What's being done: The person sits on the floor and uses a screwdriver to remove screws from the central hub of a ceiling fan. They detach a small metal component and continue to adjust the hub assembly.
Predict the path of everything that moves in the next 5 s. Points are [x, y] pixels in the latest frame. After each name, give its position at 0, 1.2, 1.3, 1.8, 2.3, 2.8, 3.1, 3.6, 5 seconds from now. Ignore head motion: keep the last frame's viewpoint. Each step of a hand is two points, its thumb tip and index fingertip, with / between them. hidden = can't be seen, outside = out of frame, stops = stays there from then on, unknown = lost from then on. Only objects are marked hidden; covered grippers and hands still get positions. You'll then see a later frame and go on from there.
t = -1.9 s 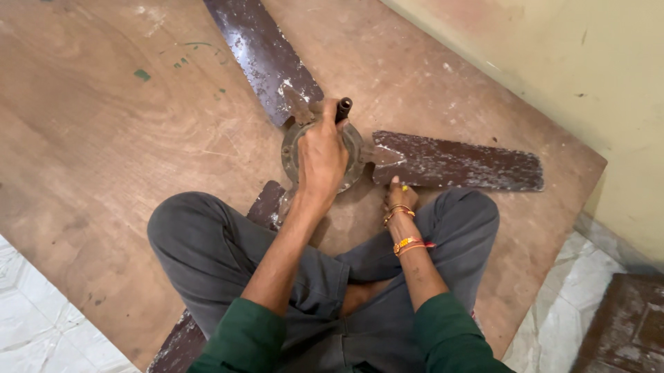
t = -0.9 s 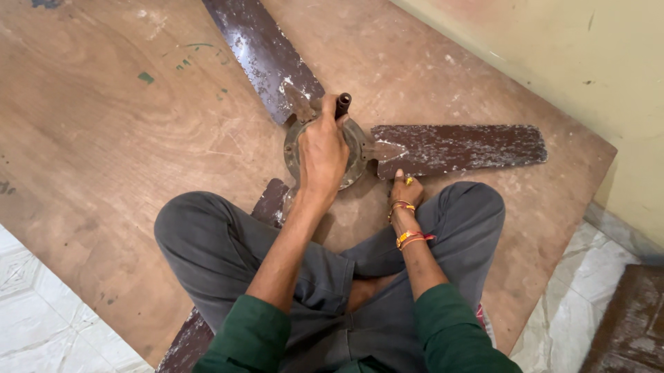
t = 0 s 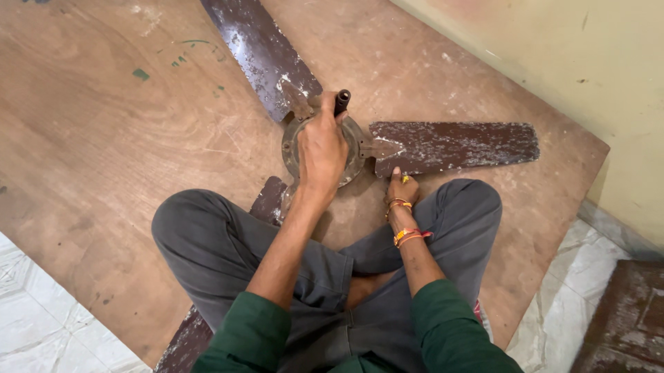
yellow-handled screwdriver: [405, 179] hidden hidden [381, 186] [370, 196] [378, 149] [372, 152] stops
right hand: [396, 167]/[393, 181] [390, 199]/[390, 195] [389, 199]/[387, 197] [381, 192]/[384, 185] [372, 195]/[368, 192] [366, 154]/[366, 146] [375, 152]/[363, 146] [373, 154]/[367, 147] [363, 154]/[367, 150]

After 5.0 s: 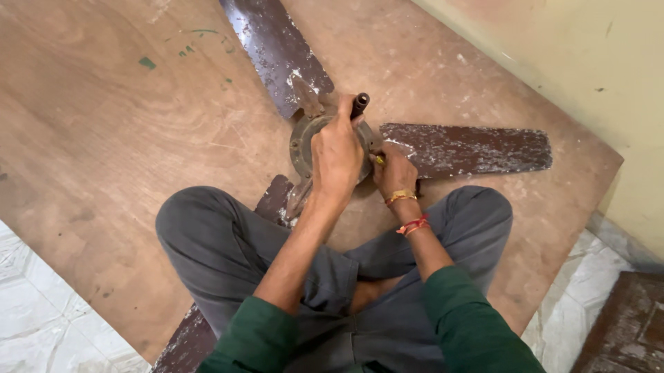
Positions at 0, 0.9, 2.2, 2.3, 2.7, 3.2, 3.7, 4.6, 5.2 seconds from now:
yellow-handled screwdriver: [379, 160] hidden [395, 136] [391, 137] [379, 141] [376, 137] [378, 136] [382, 133] [388, 138]
left hand: [351, 121]/[353, 101] [347, 125]/[351, 94] [354, 119]/[352, 98] [347, 125]/[352, 96] [346, 125]/[351, 93] [338, 115]/[342, 88] [357, 117]/[359, 96] [357, 119]/[358, 102] [360, 126]/[357, 100]
right hand: [372, 157]/[376, 154] [381, 195]/[380, 173] [379, 142]/[383, 133] [376, 142]/[379, 134] [380, 151]/[379, 144] [382, 141]/[385, 137] [375, 132]/[382, 129] [372, 132]/[384, 139] [382, 141]/[380, 131]

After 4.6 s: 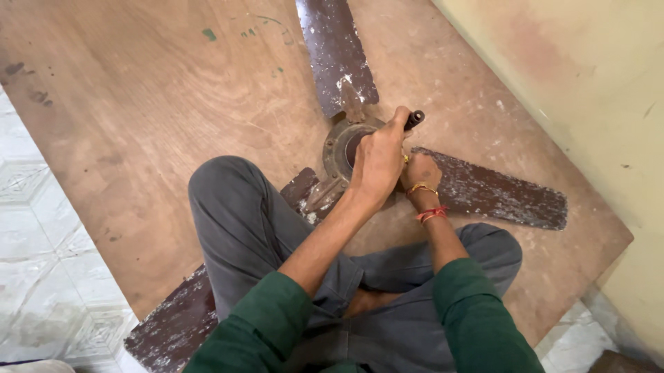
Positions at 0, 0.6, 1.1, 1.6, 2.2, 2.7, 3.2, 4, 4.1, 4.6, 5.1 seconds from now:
yellow-handled screwdriver: [406, 157] [413, 163] [407, 162] [409, 148] [413, 154] [422, 158] [421, 159] [420, 159] [421, 159] [429, 146] [436, 149]
left hand: [397, 137]/[403, 121] [398, 144]/[403, 119] [392, 139]/[402, 115] [395, 137]/[400, 112] [461, 112]/[443, 63] [440, 66]/[434, 108] [453, 82]/[441, 122] [445, 77]/[433, 112] [445, 79]/[431, 112] [438, 81]/[425, 112] [441, 81]/[425, 116]
right hand: [397, 154]/[406, 164] [406, 164]/[406, 154] [408, 163]/[411, 159] [401, 160]/[411, 159] [404, 158]/[414, 157] [412, 163]/[417, 155] [407, 164]/[413, 161] [420, 162]/[413, 155] [421, 161]/[416, 155] [422, 148]/[425, 141] [425, 149]/[426, 149]

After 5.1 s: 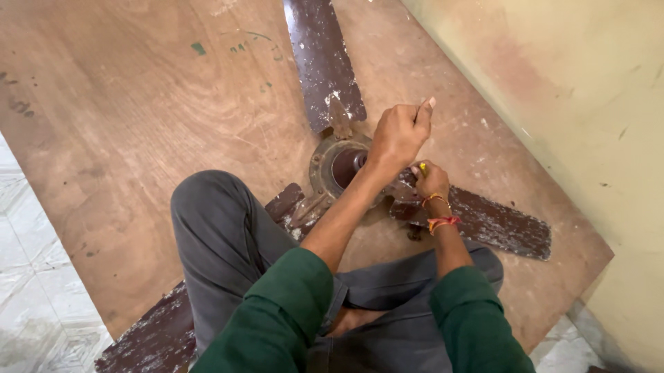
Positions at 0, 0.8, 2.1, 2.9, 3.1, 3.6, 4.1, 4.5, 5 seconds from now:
yellow-handled screwdriver: [422, 168] [404, 176] hidden hidden [404, 176] [406, 197] [402, 192] [399, 192] [396, 189]
right hand: [412, 167]/[413, 168] [393, 181]/[396, 171] [389, 175]/[395, 173] [384, 170]/[391, 178] [392, 170]/[404, 172] [420, 197]/[428, 191] [417, 195]/[421, 185] [410, 194]/[416, 186] [412, 188]/[416, 177]

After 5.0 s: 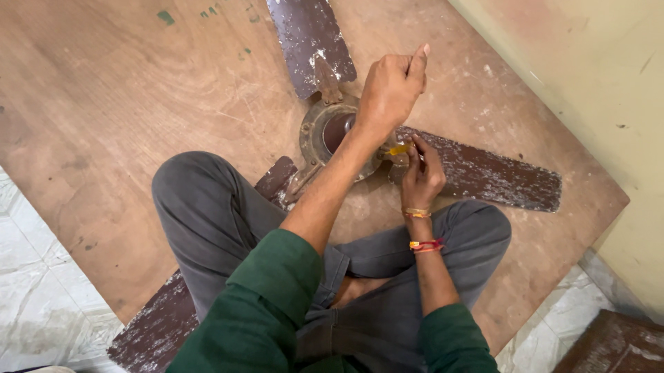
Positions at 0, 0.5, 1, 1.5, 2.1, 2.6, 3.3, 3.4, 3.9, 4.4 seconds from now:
left hand: [427, 48]/[416, 92] [425, 50]/[415, 92] [426, 49]/[415, 91] [430, 53]/[415, 93] [432, 57]/[418, 98] stops
right hand: [413, 147]/[416, 134] [401, 152]/[407, 133] [403, 152]/[412, 132] [398, 156]/[407, 135] [398, 152]/[407, 132] [403, 156]/[416, 132] [396, 153]/[414, 132] [396, 154]/[413, 134] [398, 155]/[406, 136] [405, 156]/[415, 133]

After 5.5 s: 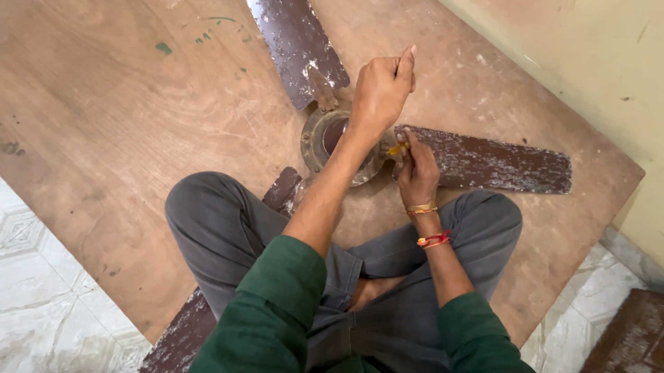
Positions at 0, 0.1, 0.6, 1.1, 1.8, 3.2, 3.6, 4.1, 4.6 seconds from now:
right hand: [405, 147]/[407, 127] [399, 148]/[404, 129] [396, 145]/[404, 126] [397, 141]/[402, 134] [396, 141]/[410, 150] [396, 149]/[393, 142] [395, 165]/[388, 149] [391, 154]/[394, 154] [408, 147]/[401, 135]

